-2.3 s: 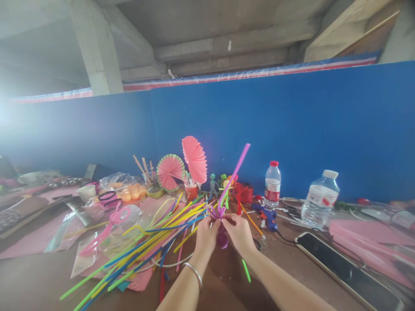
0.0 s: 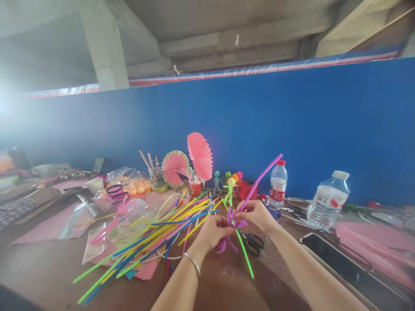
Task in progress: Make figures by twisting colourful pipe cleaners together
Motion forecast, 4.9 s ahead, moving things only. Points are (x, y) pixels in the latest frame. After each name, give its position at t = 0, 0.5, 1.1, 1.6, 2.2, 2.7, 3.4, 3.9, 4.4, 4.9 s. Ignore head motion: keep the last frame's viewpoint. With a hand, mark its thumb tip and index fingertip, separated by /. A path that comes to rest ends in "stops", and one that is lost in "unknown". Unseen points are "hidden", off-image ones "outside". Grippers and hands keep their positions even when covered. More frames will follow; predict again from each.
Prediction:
purple pipe cleaner figure: (229, 228) (218, 212) (228, 224) (223, 216) (217, 210) (227, 220) (225, 218) (215, 220) (217, 226) (222, 229)
left hand: (234, 230)/(233, 230) (222, 214)/(222, 216) (232, 224)/(230, 226) (219, 220)/(223, 220) (218, 213)/(219, 215) (226, 223)/(228, 224) (221, 222)/(224, 222) (217, 210)/(218, 214) (222, 216)/(222, 211) (226, 216)/(228, 223)
right hand: (235, 214)/(236, 214) (231, 219)/(232, 221) (233, 212)/(233, 214) (229, 219)/(228, 220) (231, 216)/(230, 218) (235, 209)/(235, 211) (231, 215)/(231, 219) (232, 215)/(234, 218) (234, 213)/(234, 216) (230, 215)/(231, 219)

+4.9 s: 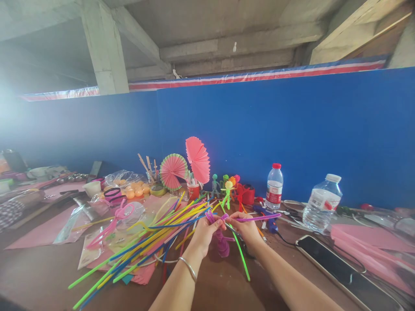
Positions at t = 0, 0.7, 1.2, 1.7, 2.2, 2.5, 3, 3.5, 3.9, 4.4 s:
purple pipe cleaner figure: (220, 232) (220, 225) (219, 223) (213, 228) (219, 230) (218, 230) (219, 223) (212, 225) (218, 224) (213, 221)
left hand: (224, 219)/(226, 226) (228, 225)/(229, 229) (219, 223)/(221, 226) (215, 214)/(216, 219) (225, 222)/(225, 227) (218, 215)/(220, 221) (221, 224)/(222, 229) (217, 215)/(219, 221) (222, 224)/(223, 229) (217, 216)/(218, 221)
right hand: (228, 218)/(229, 222) (232, 212)/(232, 214) (227, 220)/(225, 223) (226, 222)/(226, 223) (234, 211)/(234, 215) (227, 217)/(231, 221) (227, 219)/(227, 222) (224, 224)/(221, 223) (230, 215)/(231, 217) (221, 226)/(222, 226)

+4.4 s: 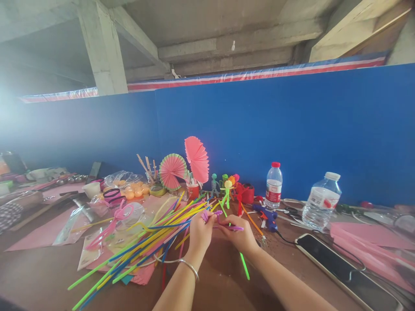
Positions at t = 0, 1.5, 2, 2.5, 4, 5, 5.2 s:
purple pipe cleaner figure: (212, 220) (213, 229) (212, 228) (217, 233) (219, 226) (216, 221) (217, 220)
right hand: (220, 226)/(221, 226) (223, 223)/(225, 225) (227, 224)/(221, 223) (226, 217)/(227, 217) (224, 216)/(224, 217) (223, 222)/(219, 223) (223, 221)/(221, 219)

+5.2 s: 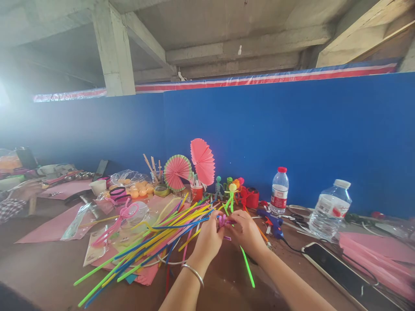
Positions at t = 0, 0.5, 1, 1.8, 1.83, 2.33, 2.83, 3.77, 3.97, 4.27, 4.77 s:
purple pipe cleaner figure: (222, 223) (222, 228) (222, 222) (216, 219) (217, 219) (215, 217) (213, 214) (212, 216) (211, 217) (211, 216) (212, 213)
left hand: (223, 227)/(224, 215) (223, 229)/(229, 219) (229, 221)/(231, 224) (226, 221)/(231, 222) (225, 221)/(231, 222) (224, 221)/(225, 220) (223, 219)/(224, 224) (221, 217)/(219, 216) stops
right hand: (228, 224)/(226, 222) (232, 224)/(229, 226) (237, 233)/(231, 230) (231, 222)/(233, 222) (230, 223)/(233, 221) (230, 224)/(233, 222) (229, 224)/(225, 222) (230, 218)/(226, 219) (228, 223)/(225, 223) (228, 227)/(223, 224) (232, 221)/(225, 221)

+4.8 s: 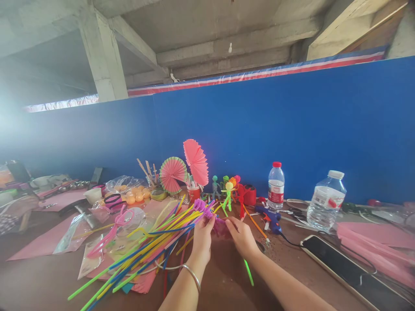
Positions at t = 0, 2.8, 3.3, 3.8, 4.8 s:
purple pipe cleaner figure: (208, 214) hidden hidden (213, 211) (221, 208)
long purple pipe cleaner: hidden hidden hidden (199, 158) (273, 256)
pile of colourful pipe cleaners: (153, 244) (152, 254) (150, 258) (153, 249) (153, 249)
right hand: (228, 221)/(222, 221) (183, 232)/(177, 228) (162, 246)/(162, 249) (204, 181)/(198, 168) (231, 227)/(228, 230)

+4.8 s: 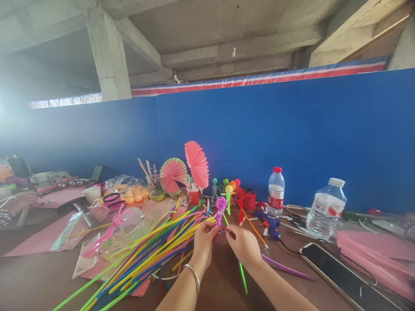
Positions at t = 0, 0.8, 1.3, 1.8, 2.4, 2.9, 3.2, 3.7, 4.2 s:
purple pipe cleaner figure: (220, 212) (223, 213) (233, 221) (231, 219) (230, 219) (228, 219) (227, 219) (213, 214) (219, 214)
long purple pipe cleaner: (272, 263) (274, 271) (251, 284) (253, 280) (235, 234) (233, 233) (233, 233) (250, 261) (237, 271)
left hand: (221, 225)/(215, 226) (221, 226)/(220, 223) (221, 230)/(224, 230) (223, 228)/(224, 228) (225, 230)/(227, 233) (224, 228)/(225, 233) (225, 229)/(226, 235) (219, 225)/(221, 226) (225, 225)/(225, 229)
right hand: (230, 231)/(227, 234) (229, 229)/(224, 231) (224, 226)/(224, 232) (227, 227)/(225, 230) (229, 229)/(227, 229) (228, 228)/(226, 231) (230, 231)/(229, 235) (226, 227)/(220, 228) (226, 225)/(223, 225)

